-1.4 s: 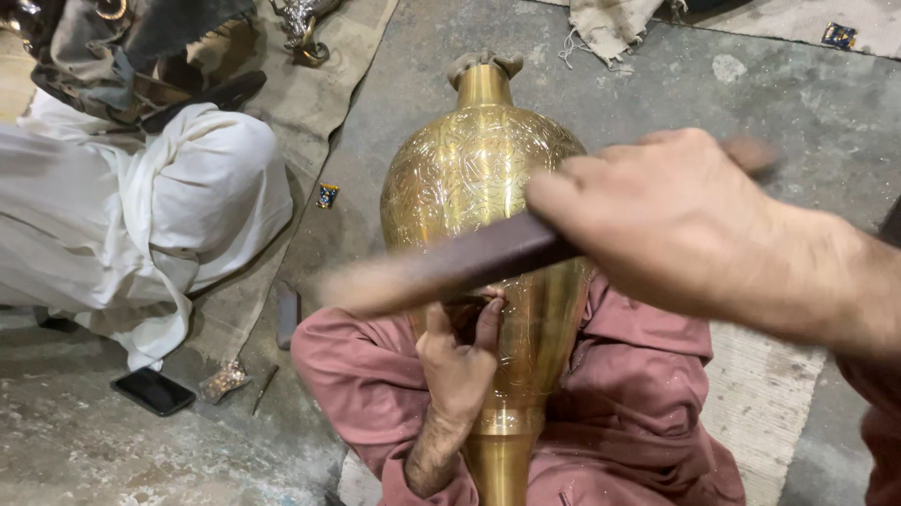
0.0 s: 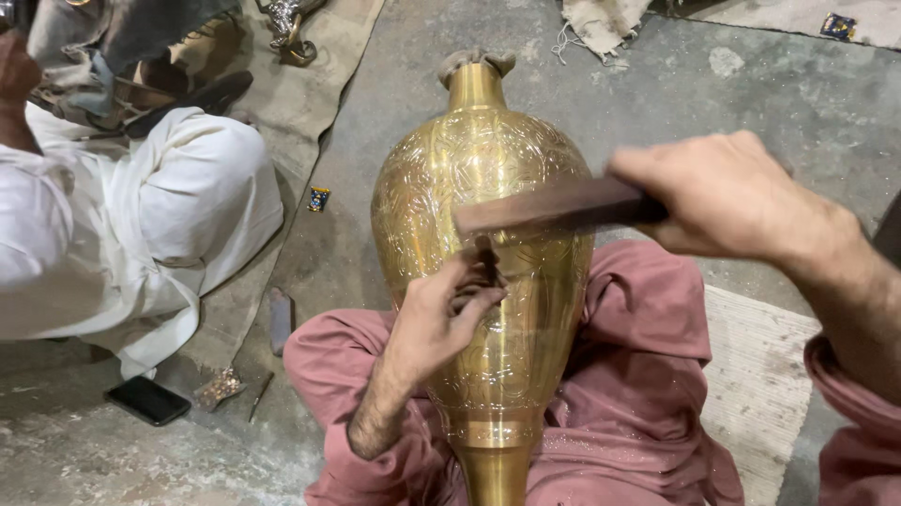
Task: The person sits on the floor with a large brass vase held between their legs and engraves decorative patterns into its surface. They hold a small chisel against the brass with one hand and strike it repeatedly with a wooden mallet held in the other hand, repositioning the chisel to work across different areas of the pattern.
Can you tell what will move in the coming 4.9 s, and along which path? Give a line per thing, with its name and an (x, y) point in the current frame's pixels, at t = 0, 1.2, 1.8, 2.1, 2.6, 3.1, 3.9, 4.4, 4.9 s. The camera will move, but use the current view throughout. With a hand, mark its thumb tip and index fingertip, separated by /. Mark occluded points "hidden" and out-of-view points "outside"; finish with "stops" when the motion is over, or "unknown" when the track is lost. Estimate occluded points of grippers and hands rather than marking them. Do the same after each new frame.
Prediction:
small dark chisel: (487, 261) (550, 287) (545, 289) (528, 269) (488, 268) (466, 308) (450, 303) (439, 300) (490, 266)
wooden bar mallet: (612, 201) (635, 316) (662, 286) (697, 214) (604, 200) (594, 200) (441, 307) (555, 211) (613, 238)
left hand: (494, 292)/(489, 257) (518, 306)/(561, 278) (522, 308)/(562, 282) (507, 296)/(529, 253) (484, 293)/(479, 255) (475, 316)/(468, 300) (481, 336)/(480, 329) (465, 309)/(439, 286) (498, 295)/(489, 250)
right hand: (656, 198)/(642, 191) (634, 339)/(637, 318) (661, 299)/(653, 268) (665, 272)/(681, 258) (654, 221)/(642, 186) (562, 202)/(587, 179) (480, 263)/(499, 255) (595, 207)/(596, 190) (640, 281)/(636, 237)

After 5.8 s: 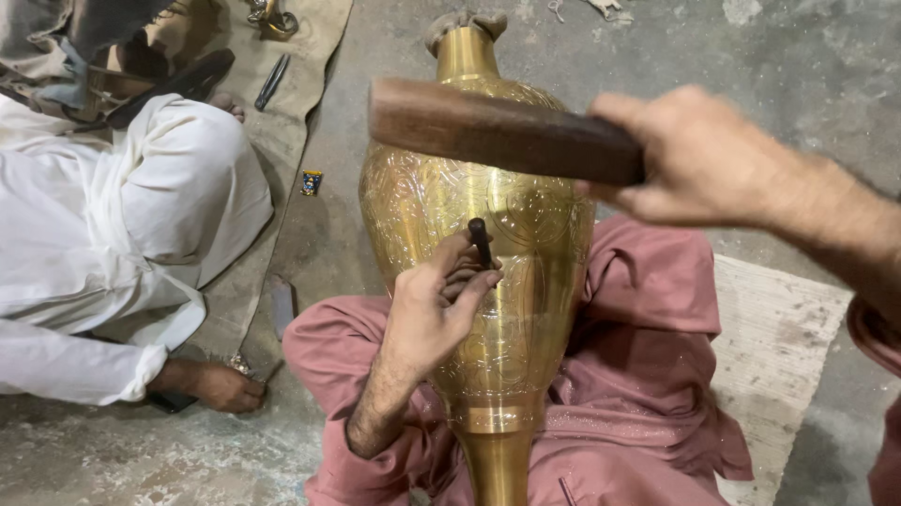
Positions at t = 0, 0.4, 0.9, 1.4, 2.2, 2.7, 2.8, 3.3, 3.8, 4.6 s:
small dark chisel: (481, 246) (493, 246) (485, 257) (467, 275) (474, 271) (455, 278) (456, 280) (460, 291) (471, 280) (509, 258)
wooden bar mallet: (546, 141) (550, 152) (562, 187) (506, 195) (572, 191) (508, 208) (542, 205) (498, 224) (541, 199) (580, 190)
left hand: (486, 275)/(475, 243) (491, 279)/(484, 237) (488, 282)/(486, 265) (489, 292)/(475, 280) (487, 286)/(478, 271) (477, 290)/(456, 272) (476, 309)/(462, 307) (481, 294)/(460, 273) (477, 295)/(476, 270) (506, 280)/(504, 246)
right hand: (622, 176)/(610, 146) (628, 186)/(615, 164) (628, 187)/(608, 159) (591, 188)/(587, 165) (622, 188)/(625, 173) (576, 189)/(579, 168) (553, 197)/(568, 163) (544, 204)/(566, 166) (562, 191)/(564, 154) (634, 180)/(616, 170)

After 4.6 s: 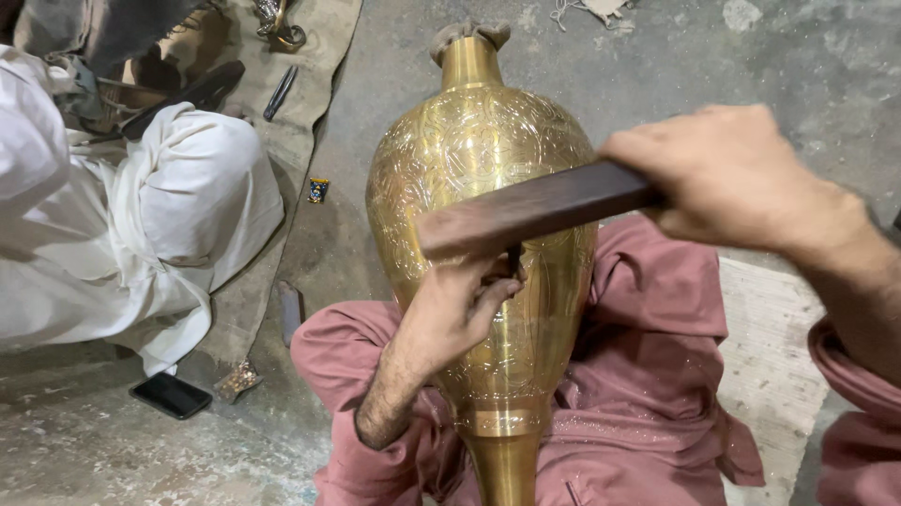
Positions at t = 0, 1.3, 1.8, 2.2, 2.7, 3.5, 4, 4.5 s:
small dark chisel: (514, 261) (468, 250) (493, 246) (476, 241) (330, 347) (368, 319) (375, 324) (472, 326)
wooden bar mallet: (584, 194) (576, 173) (597, 172) (561, 152) (689, 241) (718, 242) (718, 230) (750, 215)
left hand: (512, 284)/(510, 250) (483, 274)/(471, 241) (500, 277)/(490, 240) (485, 269)/(479, 248) (358, 342)/(333, 333) (398, 332)/(377, 311) (403, 337)/(380, 315) (490, 341)/(476, 310)
right hand: (638, 184)/(620, 174) (595, 210)/(589, 159) (626, 206)/(632, 178) (613, 181)/(612, 154) (650, 279)/(664, 269) (666, 273)/(682, 260) (671, 266)/(686, 254) (687, 274)/(703, 258)

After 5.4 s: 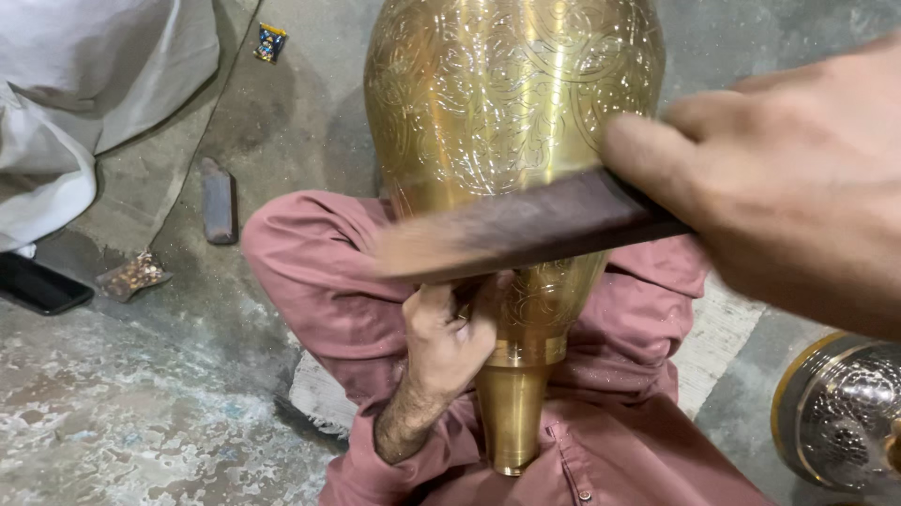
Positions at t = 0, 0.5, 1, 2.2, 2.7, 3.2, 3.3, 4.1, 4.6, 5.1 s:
small dark chisel: (467, 288) hidden hidden (487, 325) (494, 304) (475, 301) (476, 304) (475, 322) (478, 298) hidden
wooden bar mallet: (619, 204) (643, 192) (664, 194) (648, 333) (657, 279) (670, 172) (660, 185) (642, 307) (645, 266) (612, 225)
left hand: (491, 281)/(483, 255) (504, 283)/(503, 254) (513, 281)/(516, 261) (511, 307)/(499, 287) (515, 306)/(501, 296) (505, 297)/(473, 284) (503, 302)/(473, 286) (489, 314)/(485, 276) (508, 332)/(489, 288) (488, 308)/(482, 256)
right hand: (634, 198)/(649, 159) (663, 184)/(677, 145) (685, 201)/(688, 152) (603, 359)/(583, 277) (619, 294)/(598, 222) (692, 179)/(733, 138) (654, 189)/(679, 138) (554, 351)/(569, 268) (601, 291)/(628, 257) (617, 210)/(635, 155)

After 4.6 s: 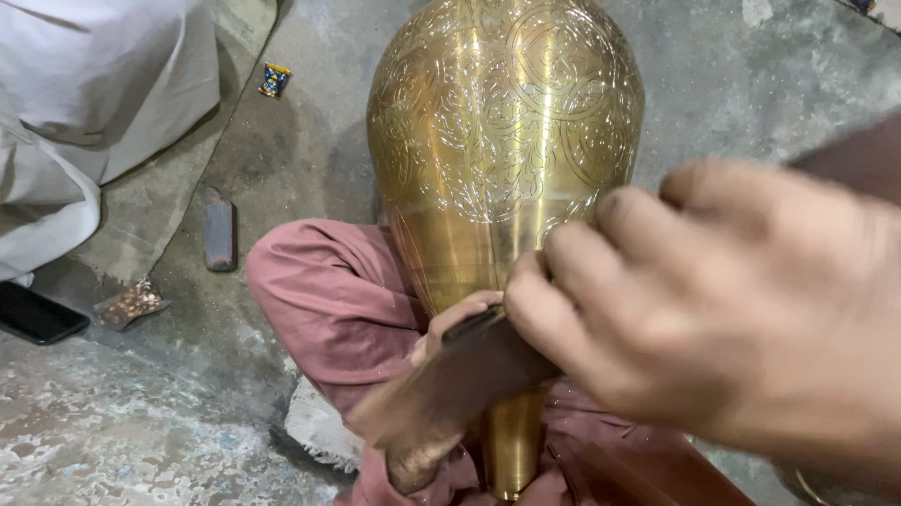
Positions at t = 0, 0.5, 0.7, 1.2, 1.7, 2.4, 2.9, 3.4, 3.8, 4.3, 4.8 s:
small dark chisel: (474, 322) hidden hidden hidden (384, 259) (400, 256) (480, 254) (508, 251) (502, 261) (492, 284) (379, 256)
wooden bar mallet: (633, 288) (602, 250) (617, 213) (650, 210) (779, 156) (614, 234) (648, 229) (713, 142) (707, 165) (649, 213) (660, 187)
left hand: (505, 355)/(485, 311) (485, 331)/(478, 280) (492, 312)/(494, 272) (516, 295)/(519, 273) (414, 270)/(402, 249) (431, 286)/(410, 236) (491, 282)/(488, 239) (511, 284)/(505, 235) (504, 291)/(501, 248) (506, 296)/(502, 270) (410, 273)/(397, 253)
right hand: (593, 313)/(617, 280) (605, 236)/(620, 185) (645, 208)/(656, 182) (658, 217)/(658, 190) (689, 216)/(708, 194) (586, 271)/(599, 250) (618, 282)/(625, 256) (674, 230)/(696, 198) (684, 223)/(699, 159) (670, 233)/(674, 181) (683, 204)/(701, 174)

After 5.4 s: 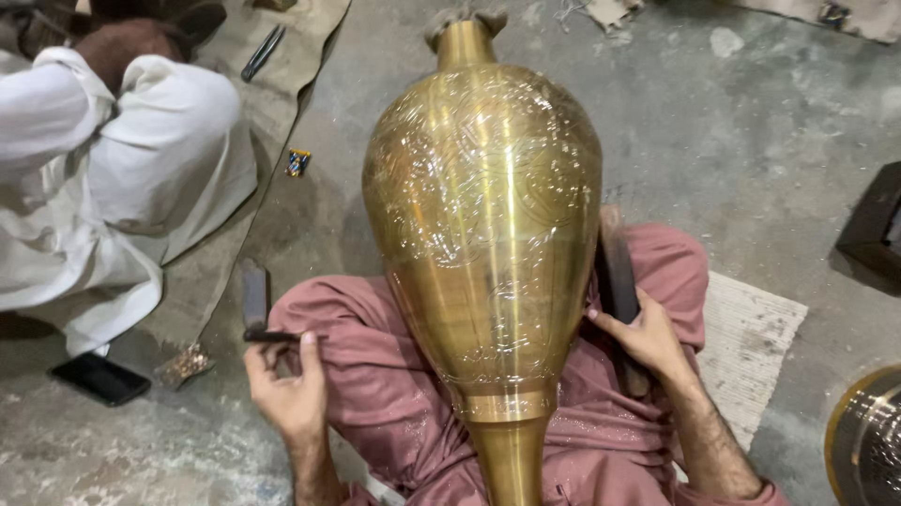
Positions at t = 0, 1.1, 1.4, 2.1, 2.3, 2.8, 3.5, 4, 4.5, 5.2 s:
large engraved brass vase: (486, 222) (486, 222) (487, 225) (515, 219) (507, 222) (515, 218) (496, 219) (497, 214) (480, 230) (480, 230)
small dark chisel: (282, 336) (321, 288) (338, 180) (381, 138) (379, 141) (374, 148) (368, 157) (334, 154) (241, 326) (391, 345)
wooden bar mallet: (619, 292) (645, 278) (633, 198) (647, 201) (645, 202) (646, 191) (644, 204) (643, 212) (677, 246) (658, 293)
left hand: (309, 335)/(279, 330) (339, 283)/(343, 269) (342, 142)/(352, 146) (400, 113)/(409, 119) (415, 140)/(428, 144) (414, 164)/(435, 163) (383, 138)/(409, 138) (349, 124)/(356, 118) (258, 331)/(250, 321) (403, 365)/(404, 335)
right hand: (587, 306)/(601, 279) (611, 275)/(613, 273) (610, 155)/(589, 169) (631, 165)/(603, 173) (632, 166)/(602, 174) (640, 164)/(606, 171) (617, 167)/(596, 183) (621, 194)/(616, 202) (652, 264)/(654, 238) (628, 330)/(647, 296)

